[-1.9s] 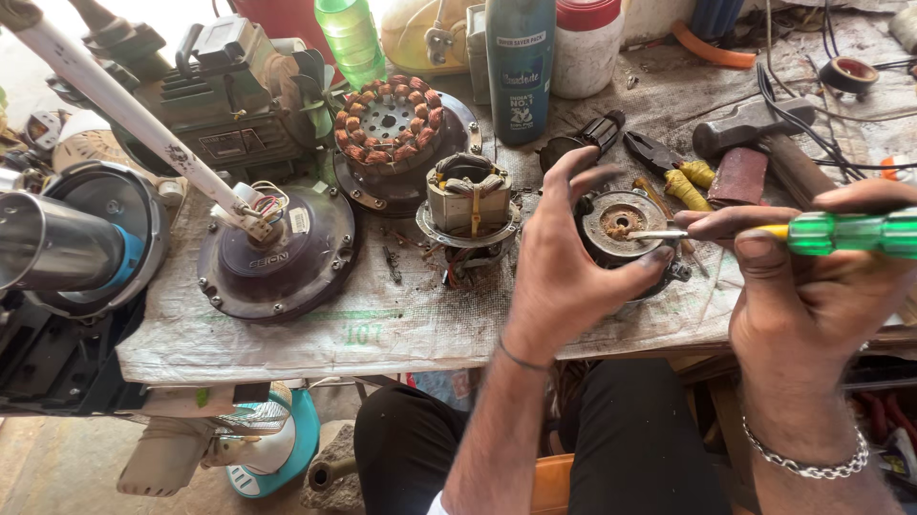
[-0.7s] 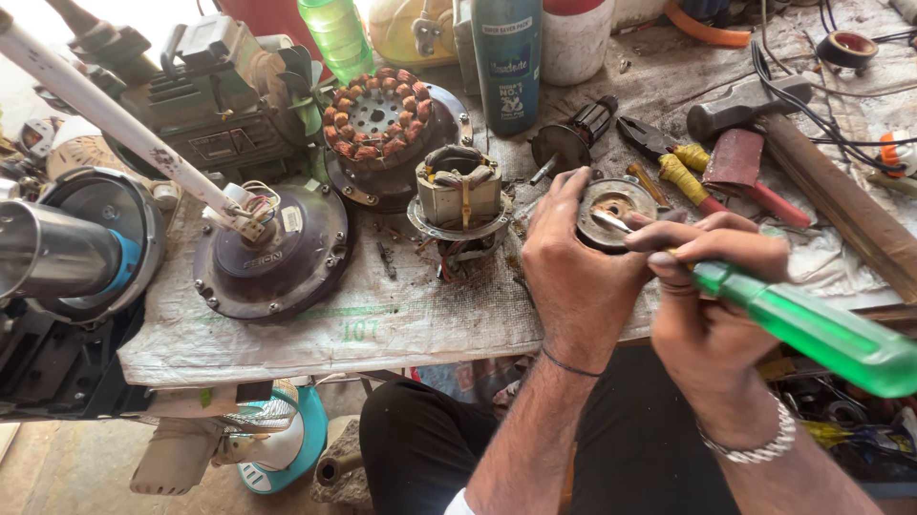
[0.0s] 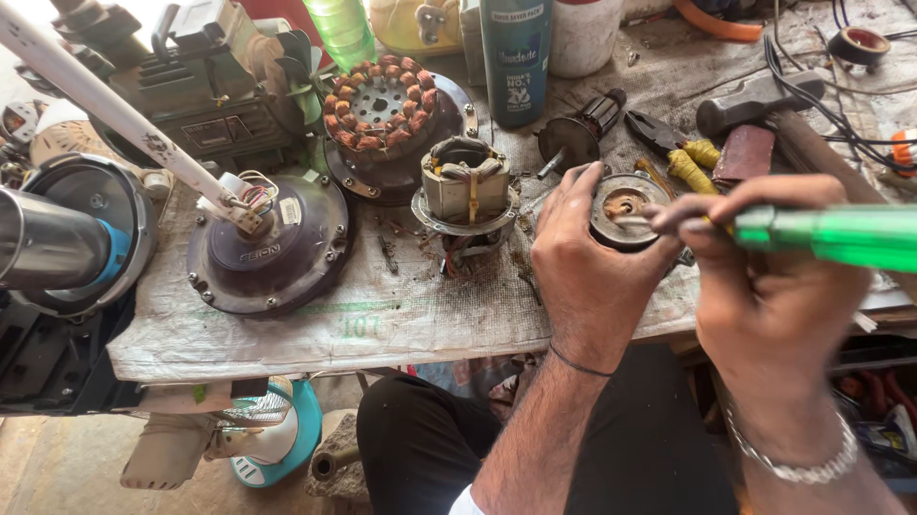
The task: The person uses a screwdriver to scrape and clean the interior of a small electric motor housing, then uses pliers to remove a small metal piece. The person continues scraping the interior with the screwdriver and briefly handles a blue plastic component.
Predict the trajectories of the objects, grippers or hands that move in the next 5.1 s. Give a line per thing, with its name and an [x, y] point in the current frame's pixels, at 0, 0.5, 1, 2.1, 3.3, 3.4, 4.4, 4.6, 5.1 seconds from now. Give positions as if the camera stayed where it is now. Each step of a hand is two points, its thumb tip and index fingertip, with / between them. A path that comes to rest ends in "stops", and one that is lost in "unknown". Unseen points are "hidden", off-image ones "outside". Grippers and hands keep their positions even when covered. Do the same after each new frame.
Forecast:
green-handled screwdriver: [738, 227] [770, 205] [785, 194] [771, 229] [725, 252] [715, 241] [719, 233] [704, 239] [677, 252]
left hand: [678, 219]/[590, 172] [693, 224]/[591, 172] [677, 215]/[589, 167] [690, 257]/[629, 179] [681, 217]/[601, 185] [682, 216]/[599, 182] [682, 218]/[597, 186] [670, 211]/[596, 185] [685, 215]/[590, 179]
right hand: [691, 216]/[722, 206] [724, 199]/[755, 183] [739, 196]/[761, 190] [872, 263]/[864, 250] [877, 282]/[837, 308] [882, 259]/[843, 296] outside/[835, 294] [866, 278]/[818, 298] [709, 340]/[782, 334]

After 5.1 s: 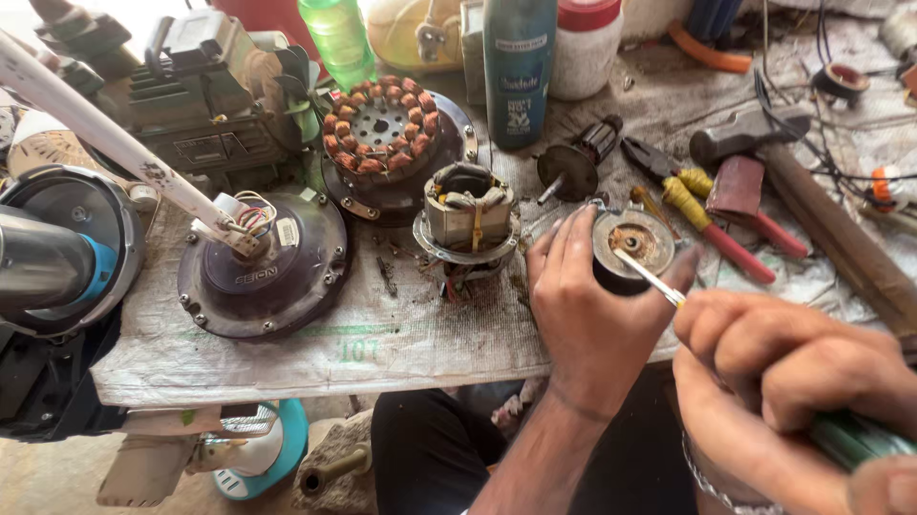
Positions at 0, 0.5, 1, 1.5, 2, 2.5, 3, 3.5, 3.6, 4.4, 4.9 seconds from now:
green-handled screwdriver: [689, 308] [736, 292] [723, 312] [725, 272] [674, 316] [665, 309] [728, 272] [746, 293] [739, 268] [735, 264] [722, 297]
round metal motor housing: [632, 255] [633, 276] [639, 266] [635, 257] [635, 255] [638, 250] [637, 260] [634, 259] [629, 256] [636, 246] [640, 247]
left hand: [690, 254]/[594, 213] [670, 303]/[587, 204] [687, 264]/[618, 219] [683, 262]/[604, 216] [683, 249]/[603, 213] [694, 248]/[600, 205] [703, 283]/[590, 245] [695, 284]/[604, 220] [697, 269]/[596, 217] [715, 262]/[595, 209] [689, 267]/[602, 203]
right hand: [725, 406]/[795, 397] outside/[914, 348] [836, 404]/[853, 407] [855, 285]/[879, 309] [724, 401]/[769, 402] [815, 504]/[714, 418] [907, 295]/[895, 329] [868, 328]/[877, 356] [901, 288]/[884, 338] outside/[867, 314] outside/[801, 378]

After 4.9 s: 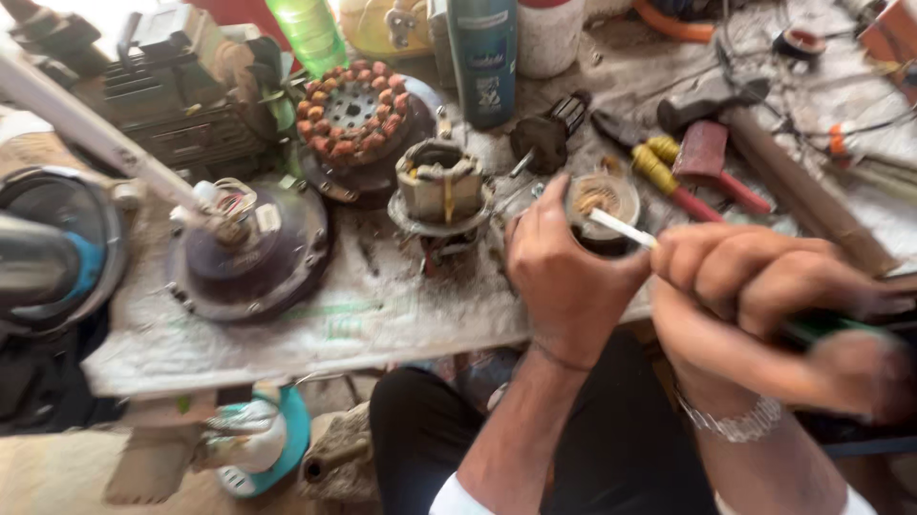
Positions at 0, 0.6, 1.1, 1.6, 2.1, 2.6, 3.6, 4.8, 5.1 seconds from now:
green-handled screwdriver: [665, 248] [657, 202] [666, 214] [680, 228] [682, 212] [723, 240] [703, 233] [677, 177] [654, 170]
right hand: [863, 346]/[739, 318] [867, 200]/[764, 251] outside/[787, 258] [849, 239]/[810, 265] outside/[793, 249] [749, 305]/[799, 287] [760, 294]/[816, 302] [884, 148]/[779, 193] [856, 49]/[766, 171]

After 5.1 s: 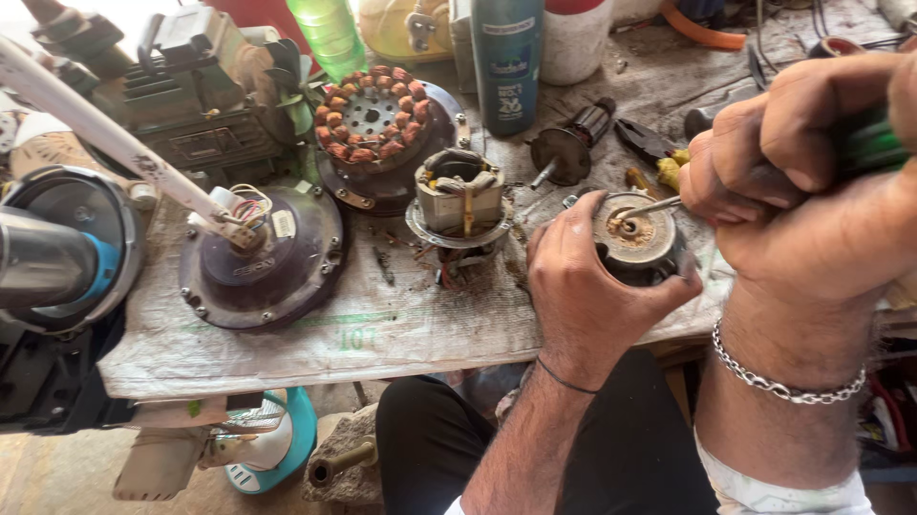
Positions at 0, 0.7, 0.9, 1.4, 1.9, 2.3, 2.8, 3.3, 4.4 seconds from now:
green-handled screwdriver: [695, 197] [792, 170] [796, 190] [834, 210] [789, 187] [797, 248] [756, 188] [808, 168] [820, 317]
round metal motor housing: [635, 240] [641, 243] [642, 248] [646, 247] [623, 189] [704, 153] [663, 162] [699, 160] [593, 110]
left hand: [698, 259]/[603, 195] [712, 268]/[602, 198] [707, 280]/[641, 214] [706, 275]/[616, 206] [675, 216]/[564, 122] [728, 227]/[612, 102] [604, 223]/[566, 166] [682, 242]/[567, 139] [573, 131]/[557, 96]
right hand: outside/[820, 203] outside outside [915, 202]/[876, 221] [744, 194]/[746, 185] [783, 179]/[767, 166] [711, 184]/[736, 134] [766, 172]/[771, 122] [867, 302]/[812, 302]

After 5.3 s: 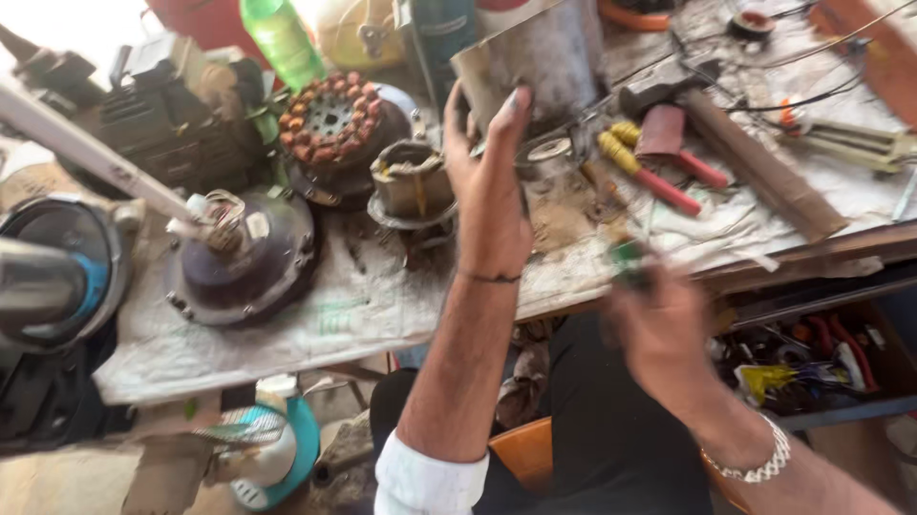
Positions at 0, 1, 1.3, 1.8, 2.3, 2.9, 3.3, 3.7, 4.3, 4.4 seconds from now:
green-handled screwdriver: [622, 250] [573, 257] [617, 256] [632, 211] [596, 210] [692, 164] [590, 223] [641, 178] [669, 126] [628, 131]
round metal motor housing: [533, 83] [525, 93] [526, 94] [520, 101] [524, 111] [522, 110] [523, 115] [531, 129] [576, 188] [555, 213]
left hand: [511, 97]/[465, 65] [488, 110]/[488, 82] [481, 103]/[498, 77] [453, 122]/[514, 104] [460, 127]/[518, 111] [448, 137]/[511, 114] [450, 136]/[512, 122] [448, 157]/[534, 125] [524, 213]/[503, 239] [593, 238]/[501, 181]
right hand: [627, 267]/[624, 259] [647, 294]/[625, 308] [603, 274]/[602, 272] [565, 173]/[595, 146] [589, 160]/[603, 149] [617, 143]/[629, 134] [563, 180]/[570, 150] [568, 175]/[622, 114] [602, 150]/[596, 135] [585, 164]/[577, 149]

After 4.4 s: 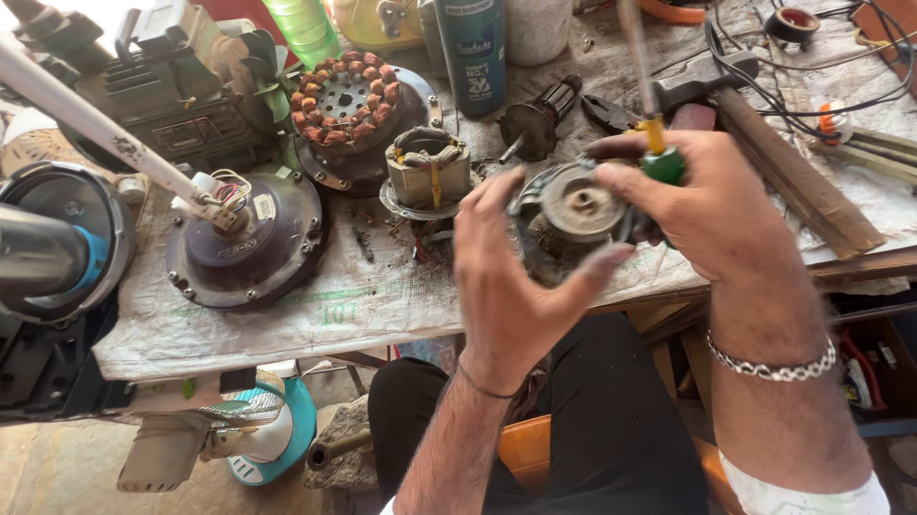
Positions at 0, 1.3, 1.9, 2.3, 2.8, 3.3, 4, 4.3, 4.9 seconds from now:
green-handled screwdriver: [655, 139] [650, 150] [663, 188] [685, 185] [675, 130] [665, 130] [659, 224] [695, 194] [696, 142]
round metal motor housing: [573, 222] [556, 200] [556, 196] [556, 198] [564, 198] [572, 197] stops
left hand: [616, 253]/[519, 186] [597, 198]/[556, 174] [592, 199]/[557, 181] [590, 201]/[552, 173] [618, 211]/[521, 160] [626, 202]/[544, 160] [613, 190]/[548, 162] [622, 198]/[550, 164] [619, 200]/[554, 164]
right hand: [607, 172]/[599, 154] [710, 125]/[708, 119] [723, 214]/[729, 214] [750, 191]/[751, 191] [675, 126]/[700, 84] [615, 140]/[653, 117] [614, 185]/[646, 182] [625, 173]/[666, 179] [628, 154]/[666, 141]

